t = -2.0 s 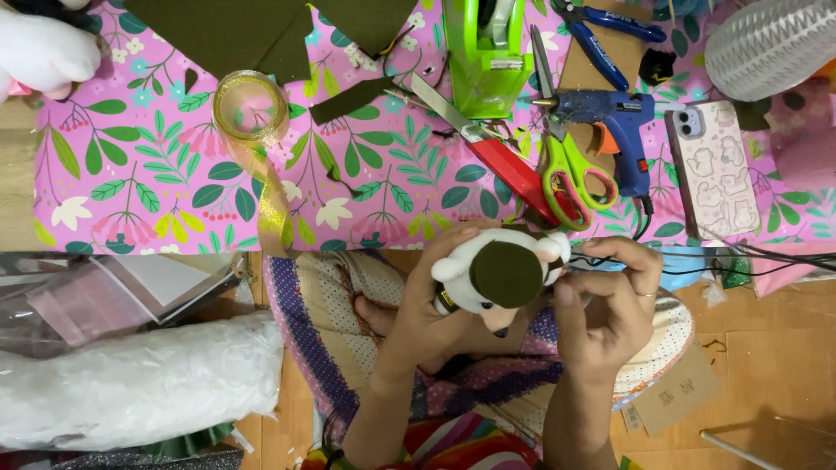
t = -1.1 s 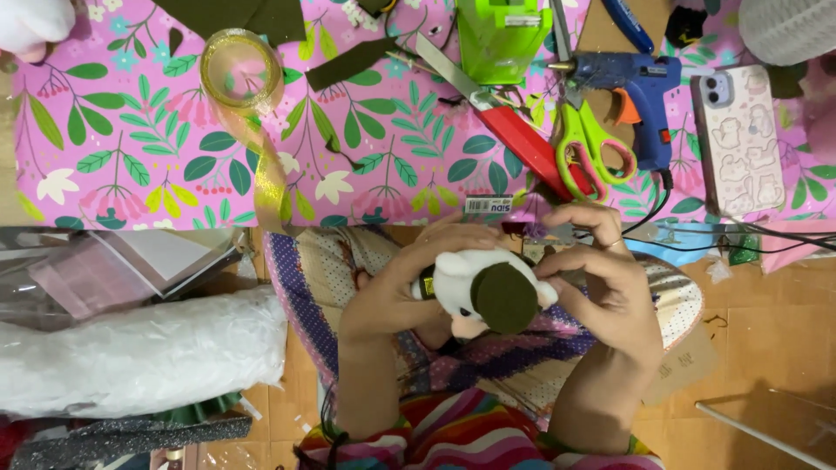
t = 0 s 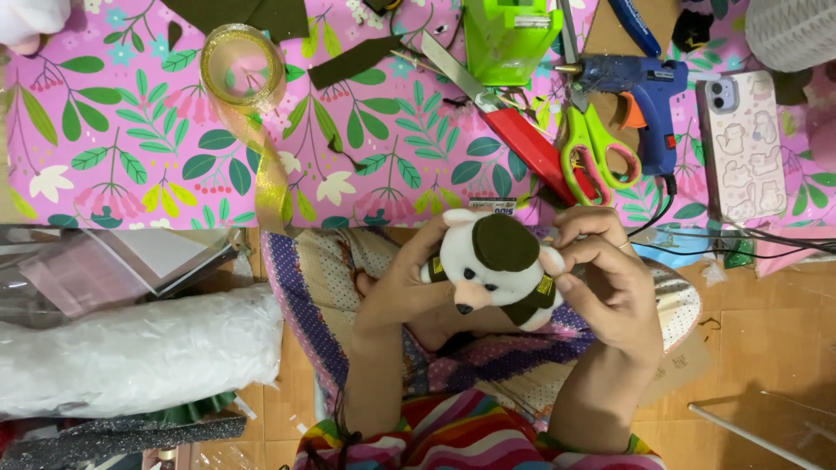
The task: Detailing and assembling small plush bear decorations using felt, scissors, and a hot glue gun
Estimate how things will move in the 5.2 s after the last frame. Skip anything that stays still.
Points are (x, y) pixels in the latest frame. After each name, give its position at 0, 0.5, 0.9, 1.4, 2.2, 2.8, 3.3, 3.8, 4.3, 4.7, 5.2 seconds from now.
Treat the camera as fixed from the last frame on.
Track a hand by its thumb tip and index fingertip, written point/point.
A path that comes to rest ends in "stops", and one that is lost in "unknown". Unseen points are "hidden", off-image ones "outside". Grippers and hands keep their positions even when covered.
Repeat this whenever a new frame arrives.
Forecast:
white plush bear in olive uniform: (496, 268) (498, 249) (461, 208) (493, 218) (521, 226) (517, 212) (516, 211) (517, 223) (514, 228) (533, 243) (537, 247)
left hand: (468, 294)/(469, 216) (476, 282)/(466, 203) (440, 238)/(405, 176) (500, 257)/(448, 183) (529, 259)/(485, 191) (520, 242)/(476, 179) (522, 240)/(476, 177) (530, 250)/(476, 178) (511, 264)/(481, 190) (533, 281)/(510, 203) (535, 284)/(515, 203)
right hand: (553, 277)/(553, 273) (572, 263)/(566, 263) (664, 268)/(647, 281) (570, 254)/(622, 214) (560, 230)/(564, 232) (590, 239)/(614, 222) (551, 220)/(557, 205) (540, 224)/(556, 226) (628, 276)/(610, 269) (557, 264)/(579, 214) (577, 266)/(592, 220)

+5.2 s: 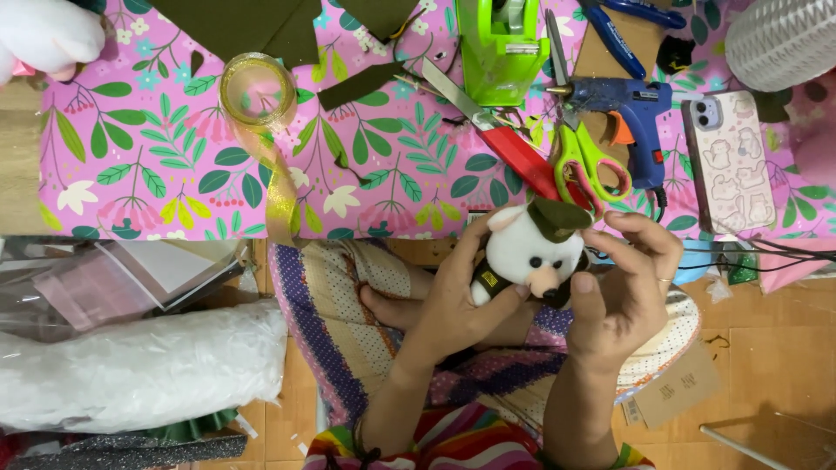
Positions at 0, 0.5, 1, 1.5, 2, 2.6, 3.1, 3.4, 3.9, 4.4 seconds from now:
white plush bear in olive uniform: (533, 255) (531, 257) (531, 257) (524, 251) (520, 252) (537, 264) (535, 277) (536, 273) (528, 272) (523, 262)
left hand: (532, 291)/(511, 213) (524, 295)/(512, 215) (526, 293)/(515, 216) (516, 286)/(499, 213) (506, 280)/(490, 208) (534, 301)/(520, 215) (536, 307)/(532, 219) (526, 302)/(519, 216) (514, 299)/(509, 224) (506, 290)/(501, 222)
right hand: (571, 272)/(585, 228) (582, 277)/(577, 251) (578, 272)/(574, 243) (596, 275)/(586, 260) (613, 258)/(623, 254) (556, 287)/(579, 246) (569, 275)/(547, 268) (625, 262)/(578, 276) (608, 263)/(566, 284) (517, 294)/(559, 281)

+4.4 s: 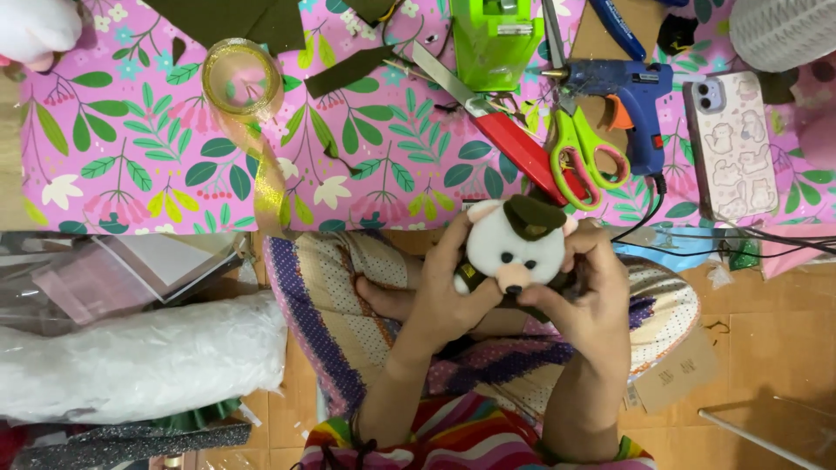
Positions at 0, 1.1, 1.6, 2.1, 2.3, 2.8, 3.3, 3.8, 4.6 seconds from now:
left hand: (501, 282)/(495, 212) (516, 277)/(496, 202) (505, 284)/(490, 208) (523, 294)/(508, 207) (519, 290)/(504, 205) (525, 284)/(518, 202) (523, 283)/(509, 203) (529, 279)/(510, 204) (533, 282)/(518, 200)
right hand: (512, 285)/(554, 271) (535, 267)/(540, 266) (584, 267)/(598, 259) (625, 250)/(623, 253) (547, 303)/(553, 274) (590, 277)/(573, 274) (541, 285)/(539, 271) (558, 262)/(553, 260) (566, 276)/(561, 272)

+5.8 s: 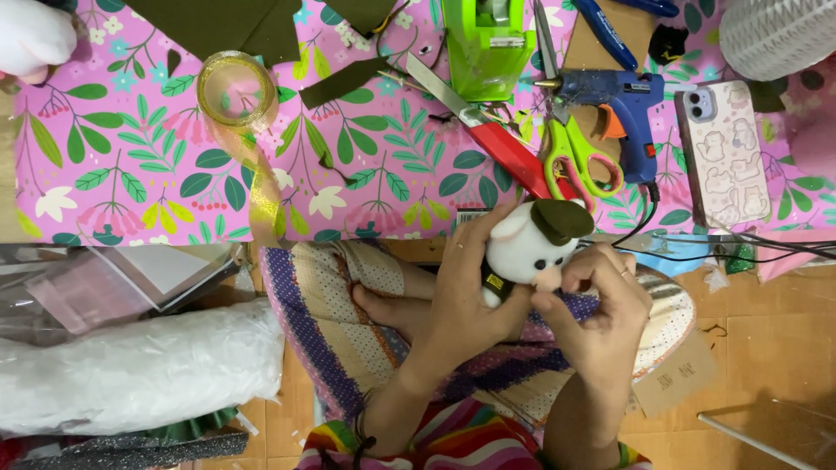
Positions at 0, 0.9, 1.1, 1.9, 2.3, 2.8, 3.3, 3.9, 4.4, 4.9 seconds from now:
white plush bear in olive uniform: (532, 252) (569, 245) (567, 244) (570, 243) (572, 240) (576, 244) (569, 246) (545, 227) (516, 225) (518, 201)
left hand: (533, 287)/(511, 206) (540, 289)/(547, 248) (567, 298)/(553, 261) (522, 261)/(521, 247) (559, 262)/(548, 258) (532, 266)/(535, 273) (517, 266)/(519, 251) (583, 324)/(521, 214) (521, 263)/(487, 188) (463, 181)/(467, 126)
right hand: (529, 300)/(563, 293) (615, 227)/(608, 202) (611, 225)/(604, 201) (615, 229)/(610, 206) (611, 234)/(606, 212) (610, 232)/(606, 212) (606, 235)/(602, 217) (603, 251)/(599, 236) (571, 277)/(565, 239) (567, 257)/(591, 200)

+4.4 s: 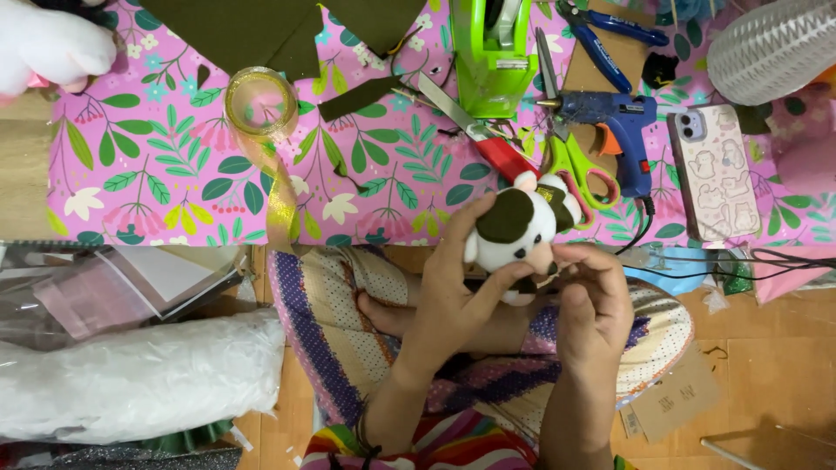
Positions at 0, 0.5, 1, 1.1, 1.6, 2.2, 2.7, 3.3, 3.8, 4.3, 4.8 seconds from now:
white plush bear in olive uniform: (520, 235) (521, 214) (550, 165) (549, 163) (408, 83) (420, 102) (405, 90) (396, 89) (402, 92) (410, 101) (412, 84)
cream uniformed plush bear on sticks: hidden hidden hidden hidden outside outside outside (616, 18) (598, 45) (583, 64) (603, 54)
left hand: (525, 272)/(493, 201) (471, 194)/(473, 145) (536, 249)/(499, 165) (525, 229)/(498, 169) (418, 152)/(389, 119) (429, 166)/(383, 125) (421, 156)/(412, 132) (416, 155)/(400, 116) (435, 149)/(398, 115) (422, 152)/(390, 121) (445, 150)/(375, 117)
right hand: (573, 286)/(566, 251) (568, 267)/(590, 214) (578, 234)/(590, 211) (572, 233)/(585, 207) (608, 145)/(607, 125) outside (696, 93)/(681, 131) (583, 144)/(561, 167) (576, 152)/(551, 173) stops

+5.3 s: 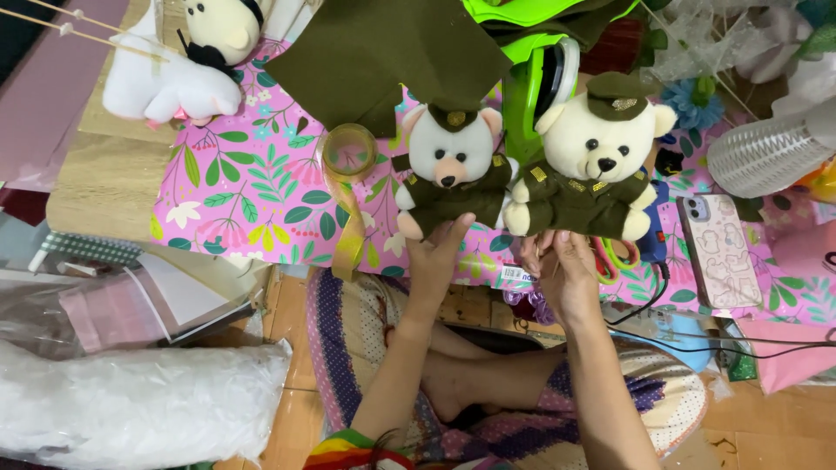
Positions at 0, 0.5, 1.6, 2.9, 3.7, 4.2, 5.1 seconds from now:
white plush bear in olive uniform: (453, 170) (455, 172) (414, 194) (447, 175) (325, 188) (326, 193) (352, 208)
cream uniformed plush bear on sticks: (590, 161) (590, 160) (703, 42) hidden hidden hidden hidden
red-handled knife: (543, 223) (543, 223) (543, 223) (543, 223) (465, 204) stops
pair of wooden skewers: hidden hidden hidden hidden (497, 188) (506, 194) (482, 250)
left hand: (479, 220)/(458, 196) (477, 213)/(464, 200) (452, 230)/(444, 212) (454, 228)/(456, 187) (359, 246)/(299, 248) (358, 252)/(292, 250) (380, 266)/(320, 264)
right hand: (567, 233)/(548, 246) (570, 230)/(550, 242) (679, 96)/(688, 83) (563, 226)/(575, 222) (465, 243)/(493, 226) (522, 209)/(527, 204) (484, 282)/(502, 266)

